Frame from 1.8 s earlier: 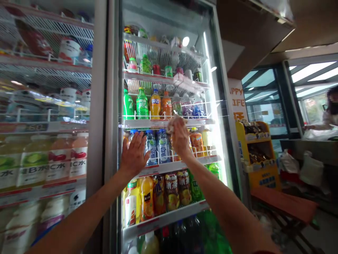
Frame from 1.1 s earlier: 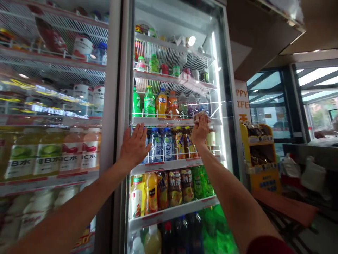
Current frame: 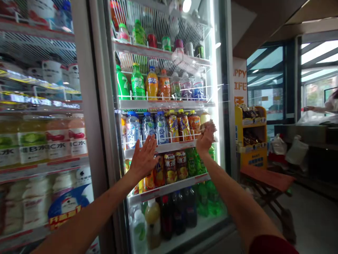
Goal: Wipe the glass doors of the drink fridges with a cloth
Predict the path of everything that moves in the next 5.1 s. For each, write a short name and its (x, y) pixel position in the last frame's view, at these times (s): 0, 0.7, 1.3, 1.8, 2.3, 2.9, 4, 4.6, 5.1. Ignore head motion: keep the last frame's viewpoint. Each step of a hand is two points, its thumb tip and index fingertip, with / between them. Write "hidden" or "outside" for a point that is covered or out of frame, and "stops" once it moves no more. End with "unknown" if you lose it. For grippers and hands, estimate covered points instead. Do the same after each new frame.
crumpled beige cleaning cloth: (208, 128) (209, 136) (177, 162) (202, 152) (166, 153) (139, 123) (159, 136) (155, 169) (153, 197)
left hand: (159, 156)/(158, 140) (161, 169)/(163, 155) (160, 180)/(163, 166) (156, 185)/(161, 172) (163, 179)/(164, 163) (147, 132)/(150, 123) (159, 158)/(166, 149) (154, 185)/(164, 179) (153, 197)/(163, 195)
right hand: (197, 137)/(200, 125) (197, 146)/(197, 135) (188, 162)/(184, 153) (192, 164)/(194, 153) (172, 161)/(172, 149) (189, 150)/(190, 141) (188, 155)/(188, 145) stops

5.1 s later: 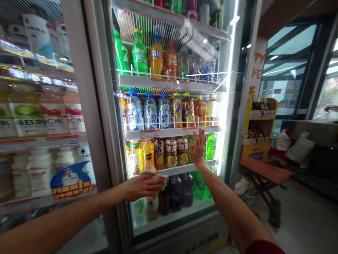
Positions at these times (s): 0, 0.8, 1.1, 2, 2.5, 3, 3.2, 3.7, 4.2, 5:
crumpled beige cleaning cloth: (154, 178) (166, 163) (169, 151) (198, 134) (204, 146) (179, 166) (167, 127) (162, 138) (157, 131) (162, 151)
left hand: (154, 178)/(163, 176) (161, 165)/(170, 164) (167, 159)/(176, 156) (198, 149)/(205, 145) (202, 163)/(210, 158) (178, 169)/(188, 167) (166, 152)/(175, 146) (158, 146)/(167, 141) (154, 143)/(163, 136) (160, 160)/(169, 157)
right hand: (192, 141)/(194, 131) (193, 142)/(194, 132) (194, 151)/(195, 139) (218, 156)/(219, 145) (227, 159)/(228, 148) (208, 162)/(207, 150) (194, 162)/(192, 151) (182, 156)/(180, 144) (182, 156)/(179, 144) (185, 153)/(184, 140)

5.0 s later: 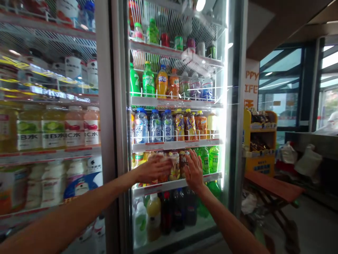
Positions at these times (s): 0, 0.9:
crumpled beige cleaning cloth: (165, 164) (95, 168)
left hand: (164, 172)/(172, 169) (102, 189)/(112, 178)
right hand: (187, 166)/(186, 154) (158, 183)/(154, 171)

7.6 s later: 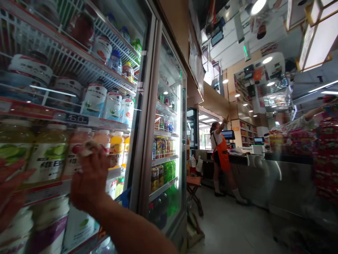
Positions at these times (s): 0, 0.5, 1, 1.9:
crumpled beige cleaning cloth: (90, 150) (33, 192) (99, 153) outside
right hand: (75, 176)/(82, 155) (66, 201)/(50, 187) (99, 173)/(90, 159) (115, 180)/(116, 169)

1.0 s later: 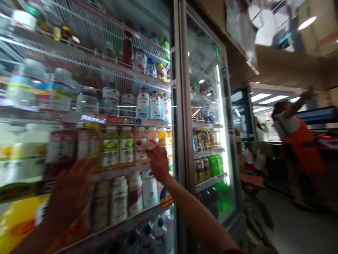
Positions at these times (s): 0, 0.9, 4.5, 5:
crumpled beige cleaning cloth: (149, 146) (95, 144) hidden (165, 156)
left hand: (95, 185)/(98, 171) (111, 163)/(110, 148) unknown
right hand: (151, 161)/(144, 150) (163, 168)/(163, 159) unknown

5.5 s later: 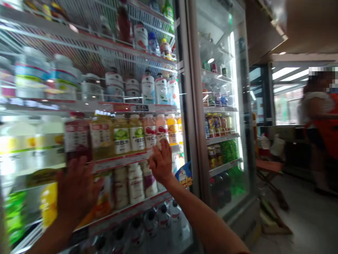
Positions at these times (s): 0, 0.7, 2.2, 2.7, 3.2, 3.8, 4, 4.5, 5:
crumpled beige cleaning cloth: (157, 147) (178, 154) (114, 199) (120, 219) (120, 221) (187, 163) (163, 214) (133, 172) outside
left hand: (102, 176)/(92, 160) (100, 199)/(94, 184) outside outside outside/(6, 246) outside/(52, 253) outside outside outside
right hand: (153, 160)/(155, 148) (178, 162)/(175, 153) (118, 209)/(107, 203) (127, 219)/(116, 216) (131, 219)/(117, 221) (183, 183)/(184, 172) (164, 218)/(156, 214) (125, 209)/(116, 200) outside

